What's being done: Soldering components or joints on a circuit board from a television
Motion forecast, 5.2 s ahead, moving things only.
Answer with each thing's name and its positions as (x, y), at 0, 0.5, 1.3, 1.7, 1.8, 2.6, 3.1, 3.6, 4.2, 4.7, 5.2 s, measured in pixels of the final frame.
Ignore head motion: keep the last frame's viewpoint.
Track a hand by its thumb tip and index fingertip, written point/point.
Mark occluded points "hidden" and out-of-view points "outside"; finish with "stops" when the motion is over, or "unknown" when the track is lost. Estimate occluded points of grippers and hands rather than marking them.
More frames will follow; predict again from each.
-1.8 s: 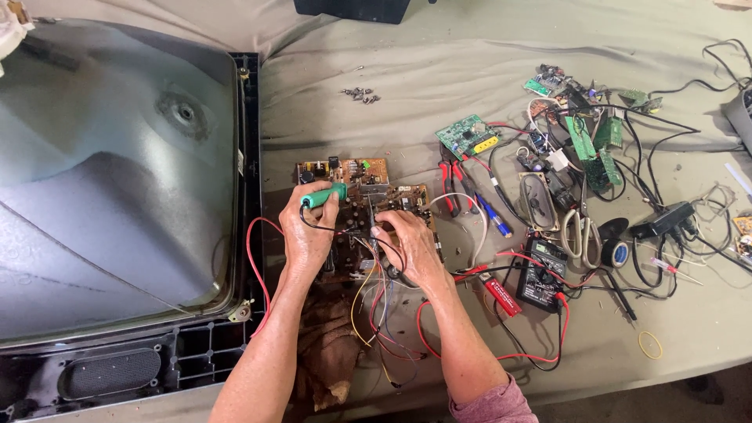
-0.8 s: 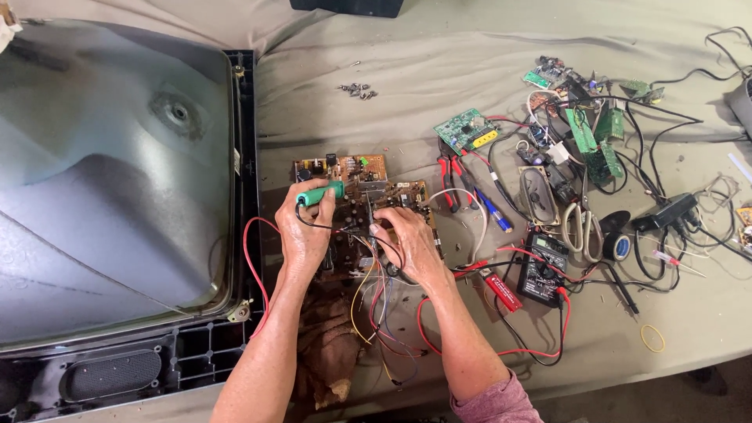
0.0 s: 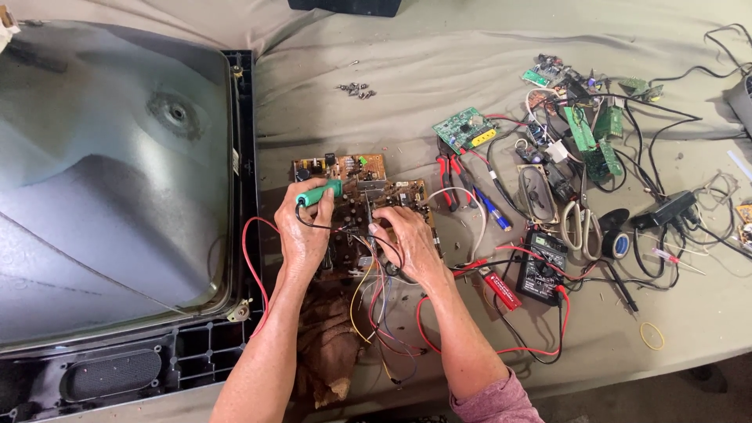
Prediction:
green-handled soldering iron: (325, 192) (326, 191) (327, 191) (327, 203) (329, 214) (412, 315) (503, 317) (488, 251) (466, 198) (456, 197) (450, 197)
left hand: (328, 190)/(324, 181) (333, 191)/(327, 182) (333, 192)/(328, 183) (329, 201)/(326, 191) (335, 217)/(331, 204) (427, 342)/(437, 309) (388, 336)/(386, 313) (371, 318)/(358, 298) (372, 293)/(358, 260) (375, 288)/(363, 252) (374, 288)/(363, 255)
right hand: (372, 225)/(372, 219) (371, 226)/(371, 219) (372, 227)/(372, 219) (385, 220)/(381, 217) (406, 210)/(398, 202) (427, 374)/(440, 341) (549, 342)/(561, 326) (524, 245)/(534, 236) (503, 184)/(486, 191) (487, 187)/(478, 188) (479, 189)/(469, 190)

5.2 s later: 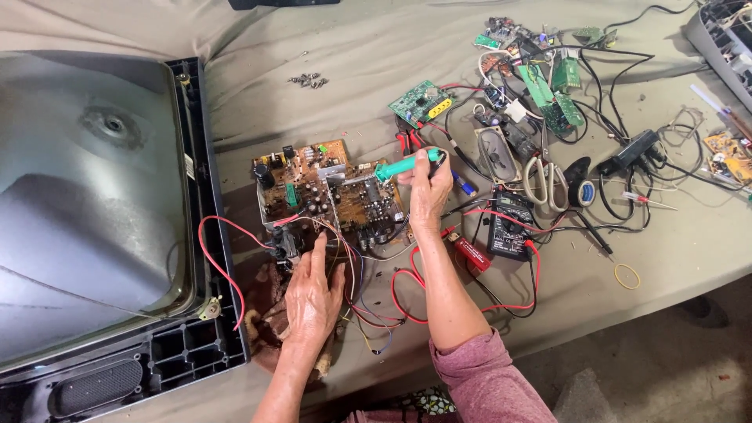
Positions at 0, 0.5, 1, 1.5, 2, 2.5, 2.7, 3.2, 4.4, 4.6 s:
green-handled soldering iron: (398, 167) (402, 168) (403, 167) (406, 168) (397, 169) (393, 169) (395, 170) (397, 171) (385, 175) (383, 176)
right hand: (424, 154)/(416, 157) (429, 153)/(421, 156) (429, 152)/(422, 155) (432, 153)/(427, 156) (423, 155)/(419, 156) (417, 155)/(414, 156) (421, 155)/(416, 157) (423, 154)/(417, 157) (404, 163)/(404, 160) (401, 164)/(403, 160)

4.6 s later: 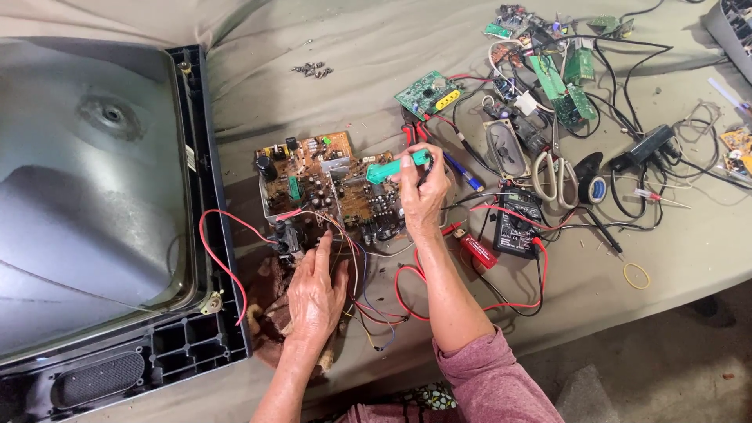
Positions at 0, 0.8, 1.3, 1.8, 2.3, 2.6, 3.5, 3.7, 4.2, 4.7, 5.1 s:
right hand: (407, 158)/(409, 153) (424, 151)/(423, 151) (420, 151)/(420, 151) (420, 152)/(421, 151) (419, 151)/(416, 151) (421, 152)/(417, 155) (420, 153)/(415, 156) (421, 153)/(416, 156) (404, 159)/(404, 160) stops

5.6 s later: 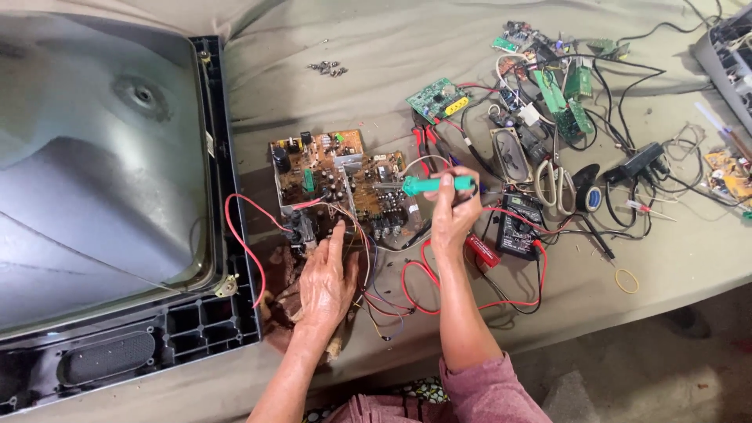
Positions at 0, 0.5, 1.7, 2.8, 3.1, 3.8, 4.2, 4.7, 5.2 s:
green-handled soldering iron: (425, 186) (418, 200) (415, 206) (410, 210) (411, 208) (411, 209) (413, 210) (433, 209) (436, 218)
right hand: (447, 176)/(446, 172) (442, 197)/(437, 194) (440, 203)/(436, 199) (424, 211)/(421, 206) (429, 210)/(425, 206) (429, 210)/(426, 205) (433, 209)/(428, 207) (461, 209)/(455, 203) (456, 225)/(456, 215)

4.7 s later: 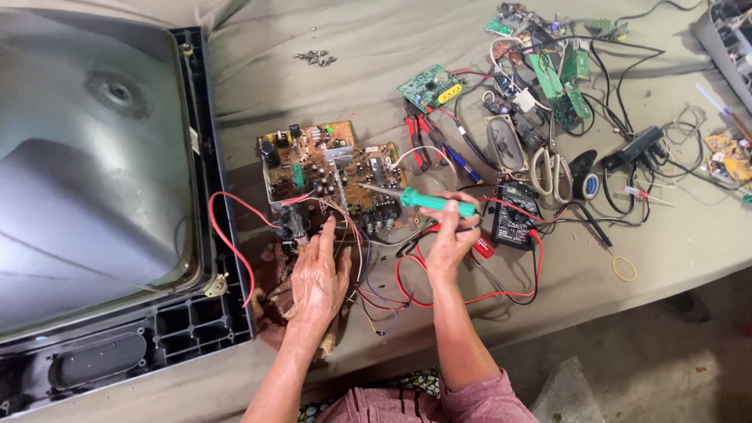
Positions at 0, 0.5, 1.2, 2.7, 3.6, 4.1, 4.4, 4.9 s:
green-handled soldering iron: (425, 202) (428, 212) (417, 212) (414, 206) (423, 191) (424, 177) stops
right hand: (454, 202)/(448, 196) (449, 219)/(448, 208) (436, 215)/(435, 208) (431, 206)/(432, 200) (442, 193)/(440, 187) (444, 175)/(441, 172) (450, 170)/(445, 169) (442, 174)/(440, 171)

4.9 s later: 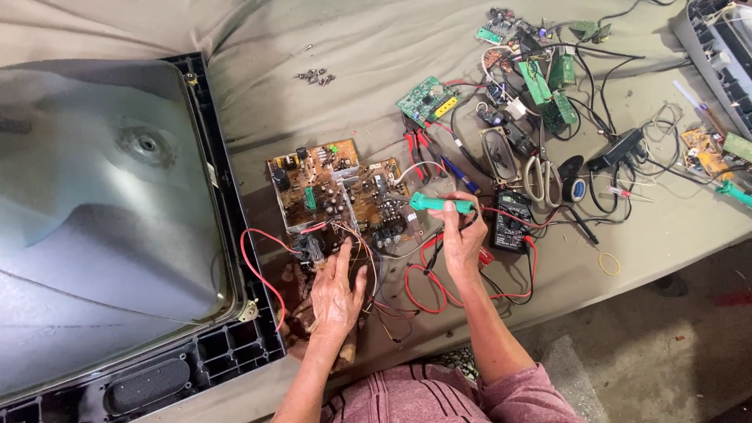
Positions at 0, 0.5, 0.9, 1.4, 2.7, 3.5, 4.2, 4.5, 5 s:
green-handled soldering iron: (432, 204) (431, 205) (431, 200) (428, 200) (426, 193) (434, 194) (423, 190) stops
right hand: (449, 204)/(447, 199) (449, 205)/(446, 200) (449, 200)/(446, 195) (445, 200)/(442, 194) (439, 191)/(441, 183) (446, 193)/(447, 186) (436, 195)/(437, 187) stops

